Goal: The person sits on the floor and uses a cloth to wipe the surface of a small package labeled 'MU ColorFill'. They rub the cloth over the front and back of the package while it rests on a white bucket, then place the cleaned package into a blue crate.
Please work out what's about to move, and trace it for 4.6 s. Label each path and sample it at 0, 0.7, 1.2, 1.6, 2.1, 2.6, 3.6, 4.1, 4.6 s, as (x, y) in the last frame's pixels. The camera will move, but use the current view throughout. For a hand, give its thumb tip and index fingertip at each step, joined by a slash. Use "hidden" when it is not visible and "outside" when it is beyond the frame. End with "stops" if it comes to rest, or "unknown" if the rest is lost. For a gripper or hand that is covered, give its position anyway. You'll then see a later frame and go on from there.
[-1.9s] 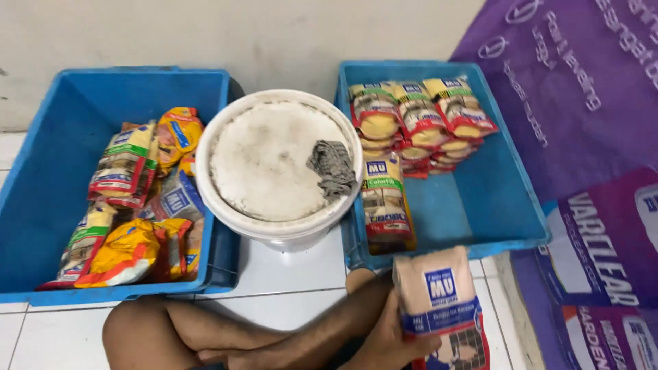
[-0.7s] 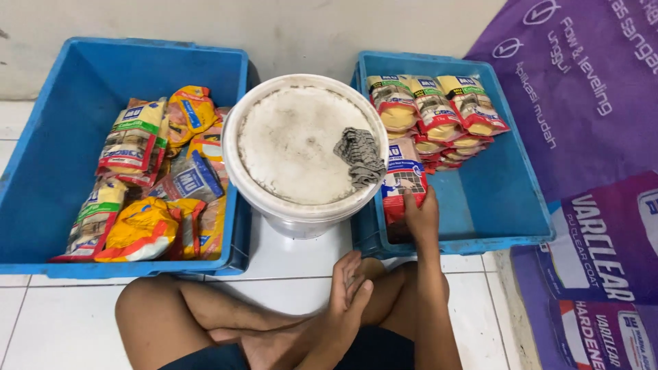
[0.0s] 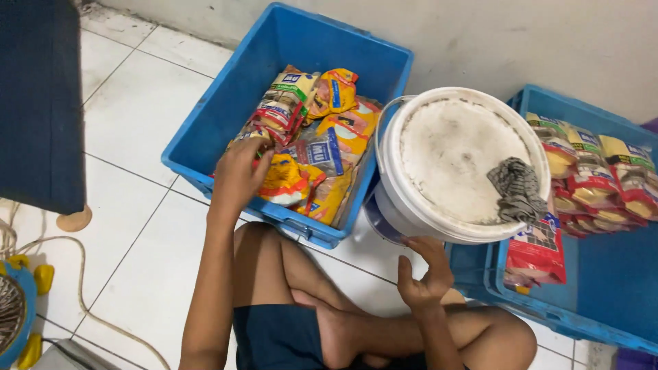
cream MU ColorFill packet: (285, 100) (284, 96) (285, 97) (287, 98) (284, 96) (286, 90) (466, 123) (463, 160) (469, 168)
grey checked cloth: (517, 190) (517, 190) (517, 190) hidden hidden hidden (511, 165) (515, 160) (456, 125)
left hand: (274, 153)/(272, 146) (255, 125)/(254, 116) (252, 122)/(253, 114) (251, 122)/(252, 115) (248, 122)/(253, 114) (251, 113)/(249, 112) (469, 144)/(460, 127) (477, 139)/(460, 96) (476, 159)/(467, 115)
right hand: (406, 254)/(408, 245) (270, 107)/(293, 131) (275, 107)/(291, 124) (275, 112)/(295, 131) (272, 110)/(285, 125) (275, 91)/(285, 108) (516, 163)/(502, 183) (536, 184)/(551, 139) (466, 131)/(464, 128)

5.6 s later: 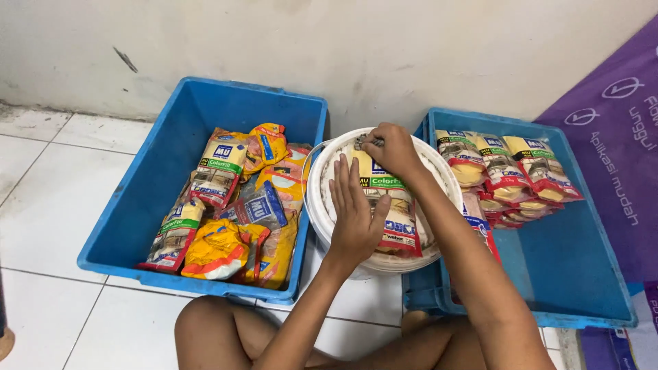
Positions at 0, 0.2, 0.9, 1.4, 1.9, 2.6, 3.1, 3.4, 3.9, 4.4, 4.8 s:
grey checked cloth: (368, 142) (368, 143) (365, 242) (353, 150) (401, 194) (402, 169) (411, 168) stops
left hand: (387, 194)/(357, 159) (382, 192)/(357, 156) (308, 195)/(321, 157) (354, 191)/(349, 163) (344, 198)/(357, 171) (363, 183)/(368, 170) (359, 170)/(356, 162) (351, 169)/(355, 164) (350, 168)/(356, 161) (361, 173)/(363, 167) (370, 179)/(361, 164)
right hand: (363, 146)/(364, 145) (364, 151)/(364, 149) (360, 252)/(359, 256) (349, 154)/(349, 149) (397, 197)/(394, 194) (409, 177)/(403, 156) (418, 180)/(417, 158) (416, 181)/(415, 159) stops

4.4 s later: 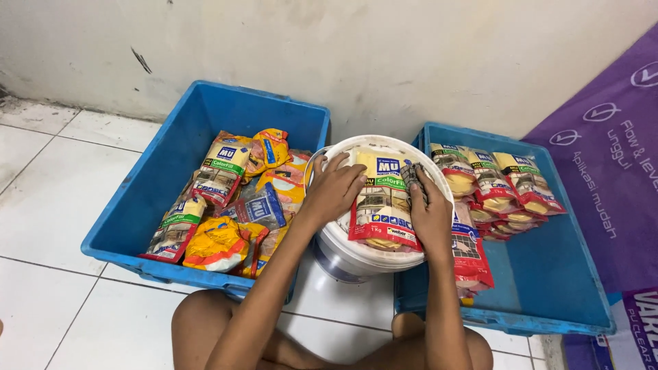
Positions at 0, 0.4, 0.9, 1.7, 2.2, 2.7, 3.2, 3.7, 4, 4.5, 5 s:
grey checked cloth: (412, 177) (411, 176) (412, 180) (393, 189) (393, 158) (408, 160) (414, 210) (390, 169) (386, 168) (371, 152) (398, 176)
left hand: (364, 176)/(365, 172) (372, 182)/(363, 169) (383, 194)/(366, 171) (379, 183)/(368, 167) (380, 184)/(373, 165) (383, 186)/(378, 179) (380, 184)/(378, 178) stops
right hand: (415, 189)/(416, 170) (412, 190)/(415, 170) (412, 191)/(414, 171) (398, 199)/(386, 181) (393, 170)/(388, 155) (403, 169)/(405, 161) (409, 212)/(412, 206) (391, 171)/(390, 167) (388, 171)/(381, 161) (374, 157)/(369, 151) (396, 183)/(390, 173)

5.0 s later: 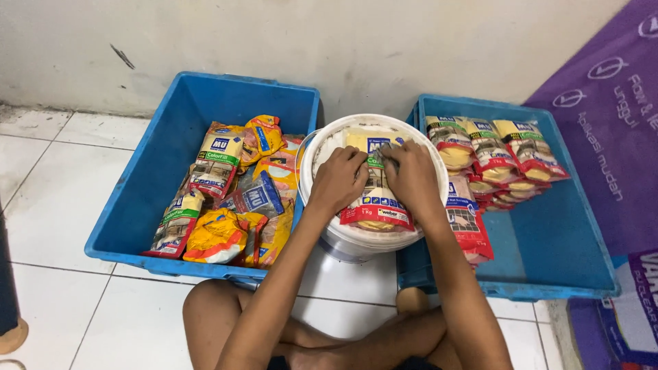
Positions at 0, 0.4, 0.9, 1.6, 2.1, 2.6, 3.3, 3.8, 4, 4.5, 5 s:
grey checked cloth: (388, 156) (360, 131) (359, 152) (388, 138) (388, 136) (371, 212) (373, 219) (395, 224) stops
left hand: (365, 165)/(367, 159) (366, 166)/(366, 158) (354, 163)/(352, 141) (366, 157)/(361, 140) (368, 159)/(362, 145) (360, 157)/(359, 148) (359, 155)/(361, 153) stops
right hand: (386, 164)/(379, 154) (363, 132)/(361, 127) (362, 163)/(357, 157) (390, 147)/(381, 139) (391, 142)/(382, 131) (366, 222)/(356, 215) (370, 230)/(365, 207) (389, 231)/(388, 214) (386, 229)/(385, 210) (387, 218)/(388, 208) (376, 228)/(388, 209)

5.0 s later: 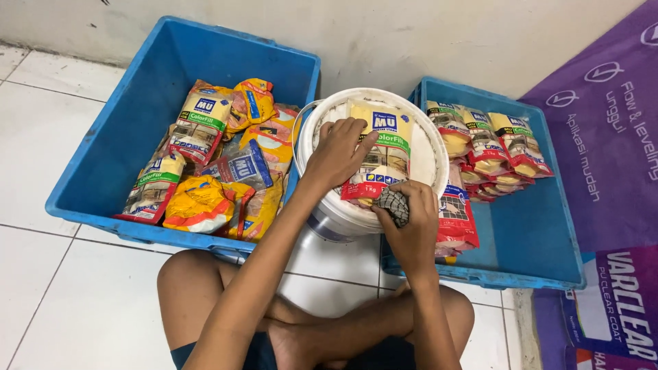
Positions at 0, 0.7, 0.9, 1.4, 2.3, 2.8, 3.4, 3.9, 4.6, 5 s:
grey checked cloth: (392, 205) (388, 205) (390, 206) (403, 208) (376, 169) (382, 112) (391, 107) (391, 109) (404, 116) (405, 172)
left hand: (376, 134)/(368, 130) (377, 135)/(369, 129) (380, 138)/(369, 130) (384, 141)/(370, 129) (377, 139)/(370, 129) (383, 139)/(370, 115) (383, 123)/(383, 98) (371, 110)/(378, 92) (365, 116)/(370, 113) (364, 114)/(368, 116)
right hand: (376, 208)/(391, 190) (373, 207)/(390, 197) (371, 201)/(391, 199) (391, 203)/(405, 203) (370, 168)/(373, 152) (366, 113)/(367, 111) (393, 107)/(395, 92) (393, 108)/(390, 98) (406, 124)/(404, 111) (405, 179)/(403, 167)

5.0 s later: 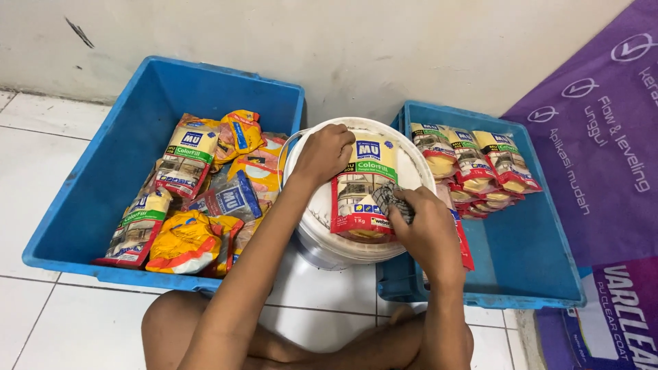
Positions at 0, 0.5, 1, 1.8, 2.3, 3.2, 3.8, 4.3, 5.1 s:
grey checked cloth: (393, 201) (393, 153) (395, 145) (401, 182) (388, 217) (354, 133) (357, 147) (362, 147) (348, 188)
left hand: (349, 143)/(353, 145) (349, 143)/(358, 140) (352, 142)/(357, 135) (355, 142)/(355, 141) (355, 141)/(354, 139) (343, 115)/(338, 99) (351, 142)/(353, 122) (362, 156)/(367, 146) (355, 187)/(349, 177)
right hand: (393, 208)/(391, 196) (383, 159)/(396, 151) (387, 144)/(394, 138) (394, 185)/(396, 175) (380, 229)/(389, 207) (343, 143)/(339, 130) (360, 135)/(352, 137) (392, 110)/(391, 100) (371, 229)/(374, 214)

